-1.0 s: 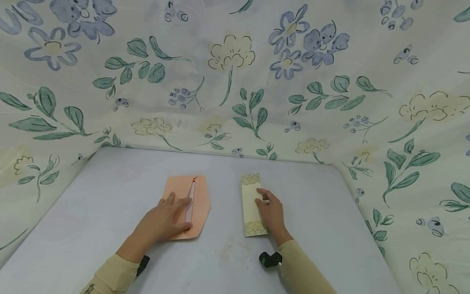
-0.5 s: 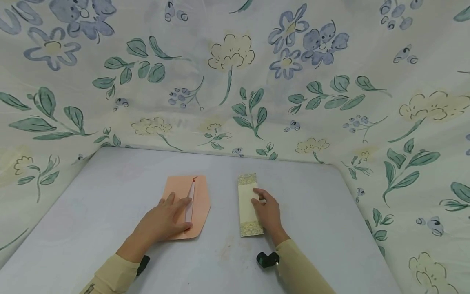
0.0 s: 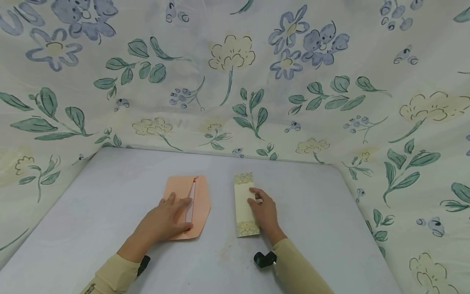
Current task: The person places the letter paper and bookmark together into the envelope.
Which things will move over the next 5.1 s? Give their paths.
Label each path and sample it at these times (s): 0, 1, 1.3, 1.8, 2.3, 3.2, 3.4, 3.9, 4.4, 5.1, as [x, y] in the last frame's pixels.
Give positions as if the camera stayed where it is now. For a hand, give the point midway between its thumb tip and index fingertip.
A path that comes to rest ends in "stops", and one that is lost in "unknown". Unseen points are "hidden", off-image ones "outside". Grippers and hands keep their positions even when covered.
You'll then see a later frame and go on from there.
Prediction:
folded cream letter paper with patterned ends: [246, 204] [240, 204] [238, 204] [235, 204] [230, 203] [220, 203] [219, 203] [214, 204] [210, 204] [206, 205]
right hand: [237, 193] [232, 193] [230, 193] [226, 192] [222, 193] [213, 192] [212, 192] [207, 192] [204, 192] [200, 194]

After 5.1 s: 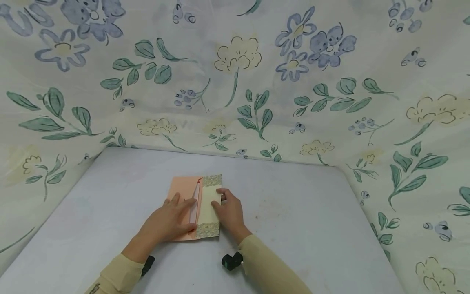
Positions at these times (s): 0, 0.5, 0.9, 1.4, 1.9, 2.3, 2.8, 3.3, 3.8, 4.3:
folded cream letter paper with patterned ends: [210, 206] [207, 207] [204, 207] [204, 207] [200, 207] [200, 207] [198, 206] [197, 206] [196, 205] hidden
right hand: [204, 195] [201, 197] [198, 196] [199, 199] [195, 199] [194, 201] [189, 202] [190, 200] [187, 199] [186, 197]

